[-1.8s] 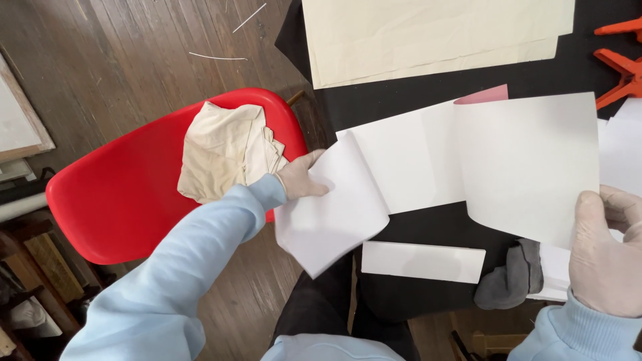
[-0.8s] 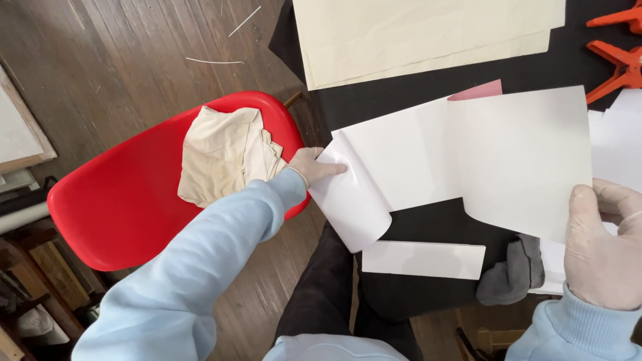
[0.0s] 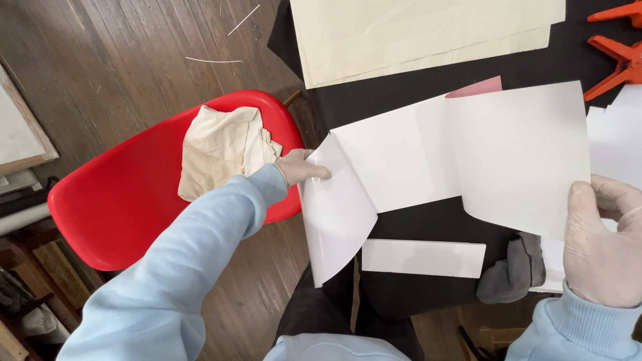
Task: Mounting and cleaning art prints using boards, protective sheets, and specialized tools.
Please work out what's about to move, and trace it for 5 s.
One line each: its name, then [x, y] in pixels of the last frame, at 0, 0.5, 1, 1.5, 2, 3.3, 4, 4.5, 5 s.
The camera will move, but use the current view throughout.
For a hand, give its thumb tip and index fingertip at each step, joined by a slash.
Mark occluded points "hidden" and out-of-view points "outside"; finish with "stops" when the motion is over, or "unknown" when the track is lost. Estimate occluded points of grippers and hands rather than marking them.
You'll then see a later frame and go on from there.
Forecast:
glossy white release sheet: [336, 209] [337, 217] [343, 222] [321, 227] [308, 290] [440, 162] [394, 160] [377, 165] [413, 142]
pink art print with white back: [519, 155] [518, 157] [519, 156] [528, 153] [511, 175] [613, 200] [560, 148] [548, 141] [548, 133]
left hand: [327, 175]/[319, 161] [326, 182]/[321, 168] [317, 202]/[312, 191] [304, 240]/[304, 224] [261, 311]/[278, 265] [479, 101]/[526, 62] [437, 123]/[450, 123] [426, 144]/[416, 138] [365, 222]/[461, 186]
right hand: [581, 190]/[585, 189] [580, 192]/[584, 190] [580, 191]/[585, 190] [586, 189]/[589, 191] [543, 200]/[547, 190] [413, 213]/[444, 205] [387, 216]/[410, 199] [379, 216]/[417, 195] [380, 216]/[422, 193]

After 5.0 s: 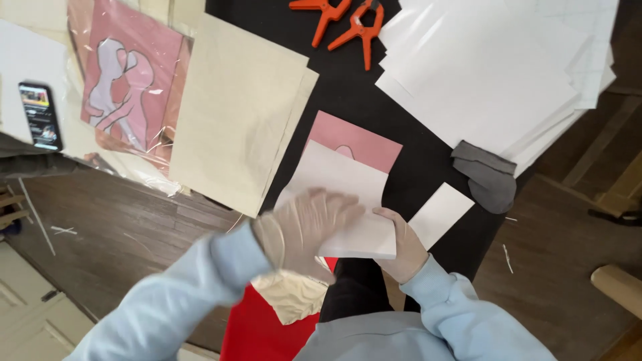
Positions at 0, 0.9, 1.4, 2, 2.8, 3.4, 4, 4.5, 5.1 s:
glossy white release sheet: [339, 191] [345, 177] [337, 172] [328, 171] [334, 171] [347, 174] [352, 167] [343, 163] [343, 163]
pink art print with white back: [354, 148] [302, 137] [302, 137] [281, 149] [290, 218] [313, 129] [312, 128] [300, 128] [292, 145]
gray sock cloth: [487, 175] [487, 175] [487, 175] [487, 175] [487, 175] [487, 175] [470, 130] [378, 118] [359, 107]
left hand: [332, 273]/[360, 204] [327, 219]/[333, 209] [320, 217]/[325, 200] [321, 253]/[301, 253] [337, 210]/[334, 197] [335, 223]/[326, 209] [337, 218]/[327, 206] [336, 212]/[323, 196] [339, 212]/[324, 196]
right hand: [365, 250]/[375, 212] [363, 235]/[361, 226] [371, 246]/[379, 235] [360, 238]/[357, 228] [373, 230]/[358, 219] [444, 187]/[449, 156] [475, 137]/[471, 107] [395, 132]/[380, 110] [378, 121]/[365, 97]

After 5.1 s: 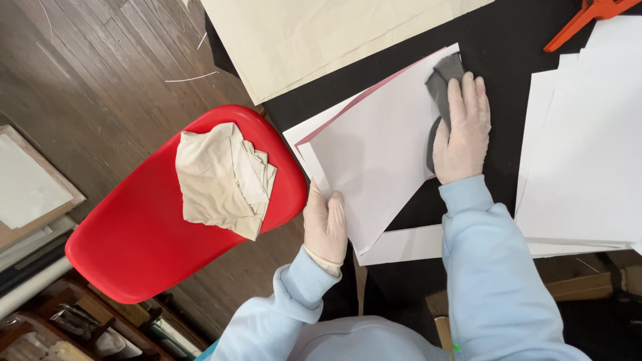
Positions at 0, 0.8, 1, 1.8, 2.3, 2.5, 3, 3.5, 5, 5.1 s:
glossy white release sheet: [379, 145] [383, 145] [386, 142] [392, 137] [395, 139] [395, 138] [392, 140] [390, 144] [412, 134] [402, 136]
pink art print with white back: [356, 100] [336, 111] [331, 114] [340, 111] [401, 206] [413, 195] [410, 196] [330, 124] [478, 121] [475, 119]
gray sock cloth: [443, 90] [424, 129] [483, 108] [424, 74] [425, 141] [489, 169] [470, 177] [472, 113] [357, 119] [344, 142]
left hand: [336, 197]/[330, 166] [330, 194]/[323, 165] [329, 194]/[325, 162] [334, 195]/[328, 159] [334, 194]/[329, 162] [335, 194]/[326, 162] [343, 183]/[337, 164] [341, 186]/[338, 167] [340, 185]/[333, 165] [336, 184]/[331, 167]
right hand: [444, 121]/[457, 82] [431, 134]/[424, 102] [486, 124]/[495, 87] [427, 110]/[421, 75] [428, 149]/[412, 123] [498, 165]/[500, 124] [474, 181]/[477, 141] [470, 134]/[471, 113] [370, 147]/[354, 130] [366, 164]/[342, 147]

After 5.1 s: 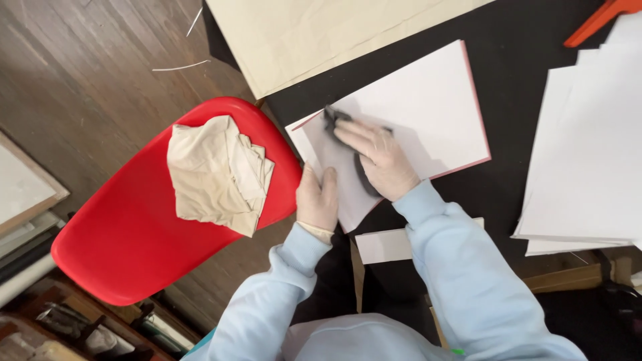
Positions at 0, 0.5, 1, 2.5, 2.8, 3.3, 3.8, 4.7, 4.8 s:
glossy white release sheet: [401, 120] [381, 132] [392, 137] [406, 137] [393, 141] [399, 135] [390, 145] [397, 141] [400, 140]
pink art print with white back: [475, 103] [470, 99] [356, 97] [488, 111] [476, 94] [485, 114] [475, 89] [474, 117] [477, 118]
gray sock cloth: [343, 126] [410, 100] [428, 109] [330, 119] [447, 106] [363, 168] [446, 101] [316, 119] [311, 119]
left hand: [333, 170]/[327, 153] [327, 168]/[321, 151] [333, 167]/[325, 170] [334, 171]/[331, 178] [328, 173]/[324, 178] [331, 168]/[327, 173] [327, 171]/[325, 176] [325, 168]/[321, 174] [326, 168]/[320, 173]
right hand: [364, 149]/[339, 132] [422, 127]/[414, 105] [432, 139]/[426, 115] [340, 150]/[327, 127] [451, 140]/[441, 114] [377, 193]/[361, 175] [446, 124]/[444, 96] [329, 153]/[316, 126] [325, 153]/[312, 130]

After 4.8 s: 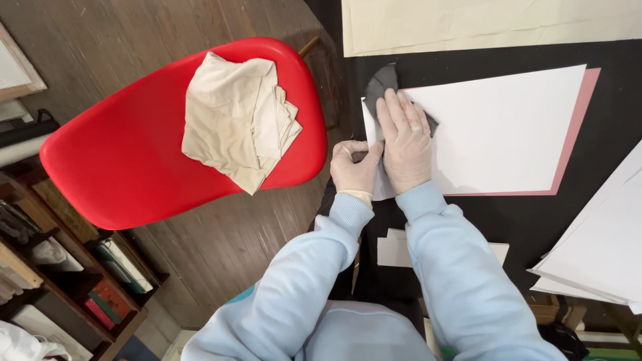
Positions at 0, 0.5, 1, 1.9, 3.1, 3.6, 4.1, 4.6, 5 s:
glossy white release sheet: [475, 134] [474, 120] [474, 120] [494, 113] outside stops
pink art print with white back: [575, 130] [513, 102] stops
gray sock cloth: [385, 88] [349, 125] [419, 187] [542, 296] [604, 285] [543, 245] [444, 205] [471, 219] [524, 269]
large cream paper sheets: [492, 22] [492, 22] [492, 22] [492, 22] [492, 22] outside outside outside [471, 80]
left hand: [381, 145]/[370, 150] [430, 125]/[439, 104] [412, 121]/[432, 104] [476, 100]/[498, 73] outside outside [327, 47]/[326, 24] [345, 107]/[345, 69] [361, 164]/[363, 140]
right hand: [388, 130]/[384, 100] [362, 153]/[351, 132] [343, 206]/[332, 194] [550, 296]/[554, 271] [609, 289]/[635, 279] [560, 241]/[571, 209] [461, 193]/[472, 165] [490, 207]/[486, 184] [555, 261]/[545, 233]

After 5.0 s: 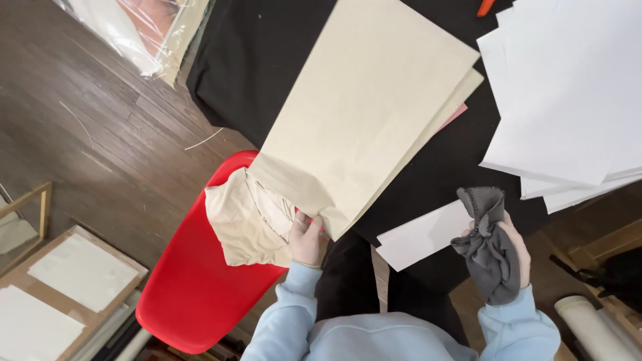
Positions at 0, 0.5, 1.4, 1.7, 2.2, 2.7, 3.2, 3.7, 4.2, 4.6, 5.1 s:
gray sock cloth: [487, 244] [481, 245] [361, 124] [419, 85] [365, 115] [358, 84] [359, 8] outside [302, 13] [343, 42] [369, 125]
large cream paper sheets: [366, 120] [376, 125] [378, 97] stops
left hand: [318, 217]/[313, 199] [326, 216]/[326, 203] [353, 140]/[334, 103] [363, 143]/[335, 103] [359, 145]/[332, 105] [363, 145]/[333, 106] [360, 147]/[332, 111] [355, 149]/[326, 113] [354, 150]/[322, 115] [433, 53]/[422, 12] [418, 69]/[433, 2]
right hand: [504, 225]/[487, 205] [501, 230]/[484, 201] [356, 157]/[356, 132] [417, 126]/[417, 98] [365, 141]/[353, 120] [368, 114]/[356, 98] [381, 40]/[367, 15] [363, 40]/[337, 16] [334, 41]/[306, 20] [365, 80]/[360, 47] [380, 154]/[359, 130]

